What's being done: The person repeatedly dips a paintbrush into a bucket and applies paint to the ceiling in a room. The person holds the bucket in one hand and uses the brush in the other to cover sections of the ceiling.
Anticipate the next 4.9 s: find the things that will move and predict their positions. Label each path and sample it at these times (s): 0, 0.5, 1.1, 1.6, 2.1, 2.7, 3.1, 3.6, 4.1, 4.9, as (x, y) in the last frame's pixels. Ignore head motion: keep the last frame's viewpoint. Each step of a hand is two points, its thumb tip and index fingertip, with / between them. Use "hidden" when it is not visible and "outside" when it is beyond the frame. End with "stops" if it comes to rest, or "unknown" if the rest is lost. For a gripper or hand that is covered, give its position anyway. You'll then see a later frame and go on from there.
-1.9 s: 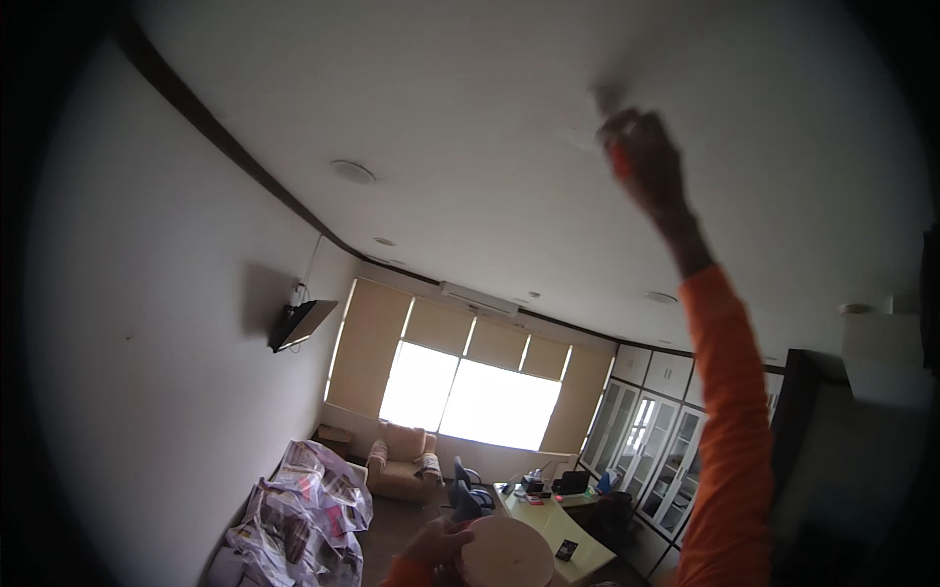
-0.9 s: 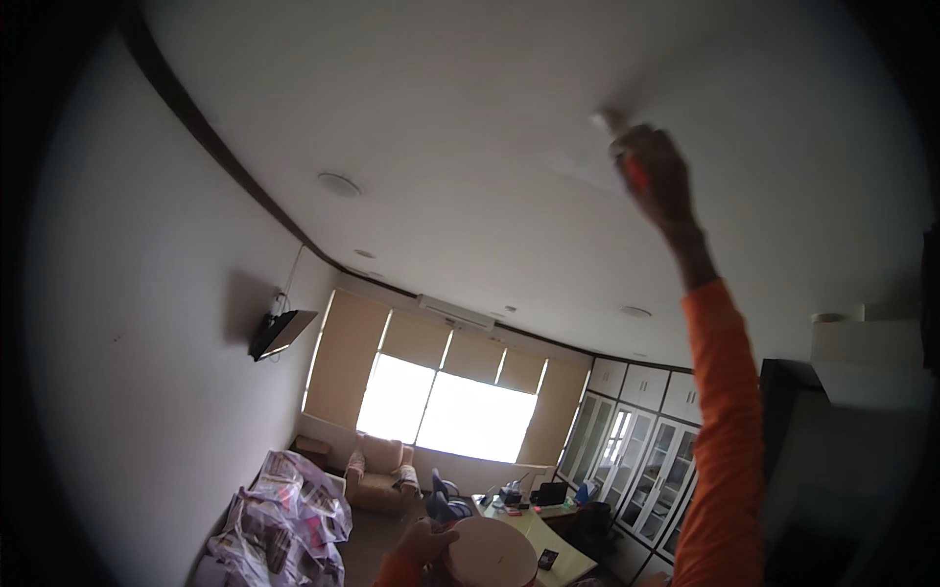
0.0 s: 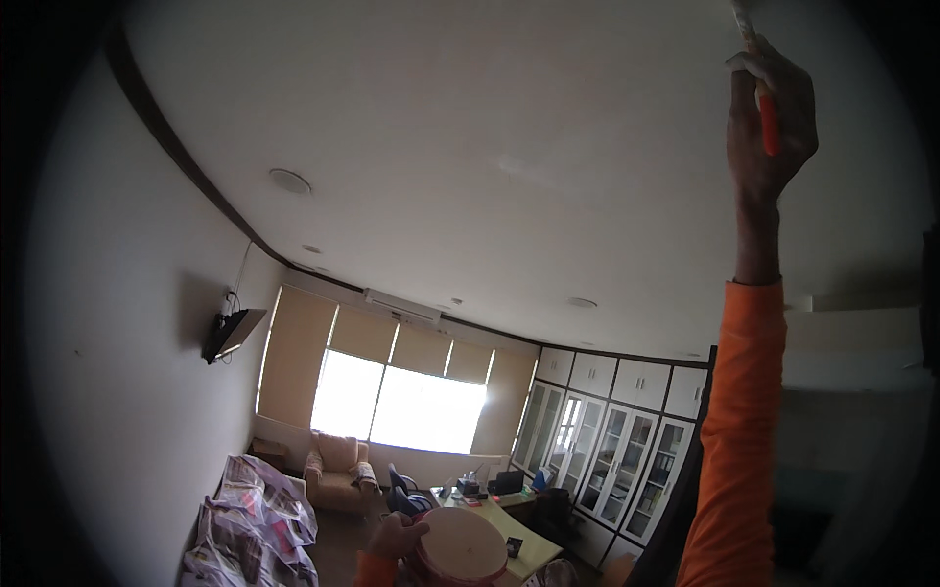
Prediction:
paintbrush with orange-tipped handle: (756, 66) (642, 118) (544, 185) (559, 173) (628, 120) (579, 143) (528, 188) (590, 156) (599, 149) (649, 176)
right hand: (720, 63)/(726, 55) (632, 133)/(632, 126) (551, 192)/(547, 186) (558, 187)/(560, 178) (603, 137)/(601, 128) (574, 151)/(577, 145) (519, 207)/(521, 197) (568, 179)/(563, 169) (590, 157)/(588, 152) (623, 190)/(624, 186)

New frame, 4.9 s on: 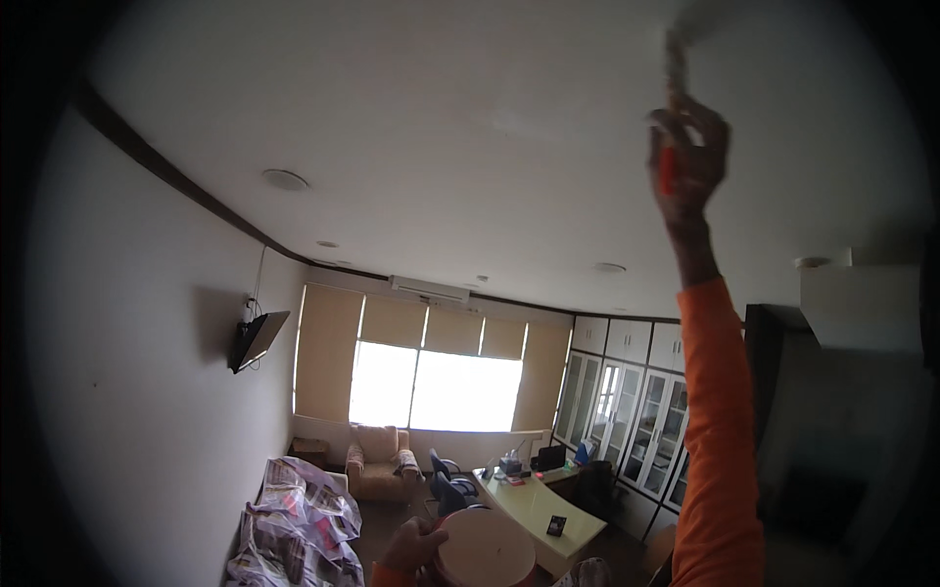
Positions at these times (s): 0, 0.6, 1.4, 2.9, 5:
paintbrush with orange-tipped handle: (673, 107) (679, 123) (630, 138) (668, 219) (484, 501)
red and white paint bucket: (486, 549) (486, 553) (482, 547) (484, 538) outside
left hand: (447, 536)/(433, 537) (449, 540)/(434, 539) (445, 535)/(431, 535) (445, 528)/(437, 533) outside
right hand: (644, 128)/(645, 120) (652, 135)/(653, 131) (609, 155)/(612, 148) (660, 228)/(663, 220) (495, 520)/(479, 506)

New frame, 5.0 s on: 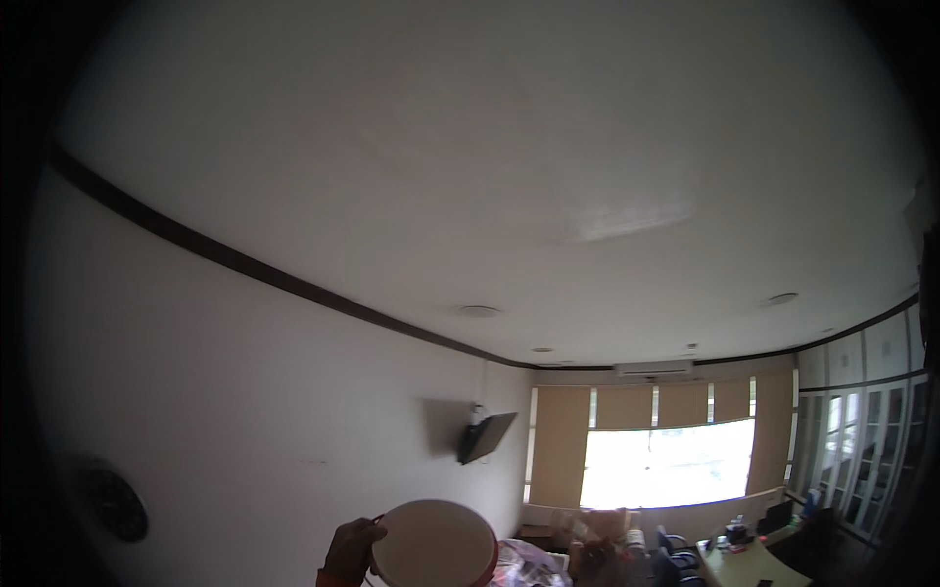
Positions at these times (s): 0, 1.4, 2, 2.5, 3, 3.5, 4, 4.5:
paintbrush with orange-tipped handle: (602, 531) (524, 554) (547, 554) (554, 555) (559, 553) (563, 549) (557, 553) (555, 553)
red and white paint bucket: (433, 546) hidden outside outside outside outside outside outside
left hand: (382, 529)/(387, 536) outside outside outside outside outside outside outside
right hand: (606, 547)/(600, 536) (523, 555)/(524, 559) (551, 553)/(555, 556) (561, 549)/(561, 553) (567, 546)/(565, 557) (570, 545)/(573, 551) (561, 551)/(566, 552) (557, 560)/(566, 549)

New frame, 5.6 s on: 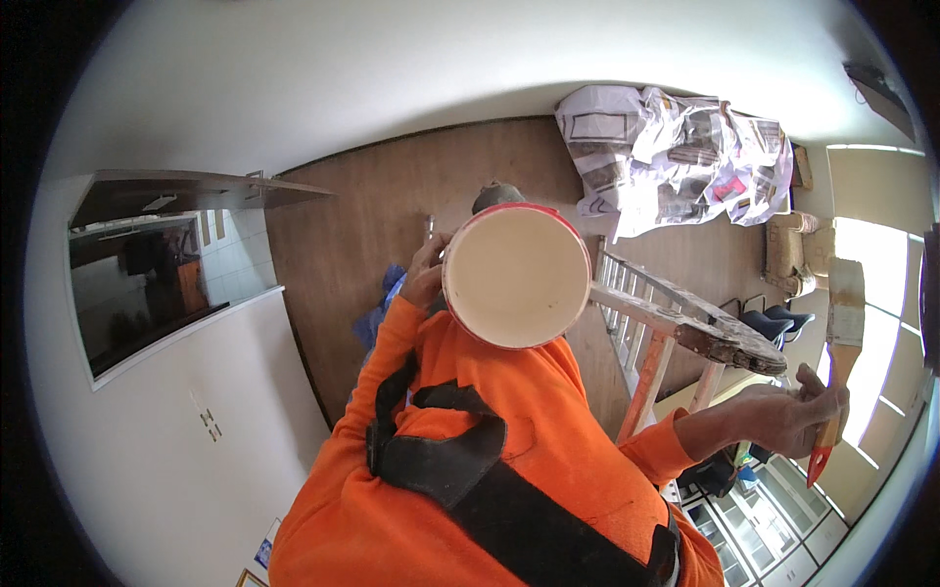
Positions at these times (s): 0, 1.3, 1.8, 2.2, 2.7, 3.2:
paintbrush with orange-tipped handle: (840, 360) (601, 202) (611, 203) (618, 206) (431, 210) (391, 155)
red and white paint bucket: (515, 276) (270, 174) (192, 278) (195, 287) (351, 196) (368, 177)
left hand: (457, 255)/(463, 244) (128, 234)/(145, 201) (95, 379)/(84, 335) (98, 385)/(90, 338) (243, 237)/(241, 229) (254, 212)/(259, 206)
right hand: (824, 362)/(822, 361) (631, 213)/(626, 201) (627, 207)/(623, 201) (646, 217)/(647, 207) (410, 213)/(432, 196) (363, 166)/(387, 151)

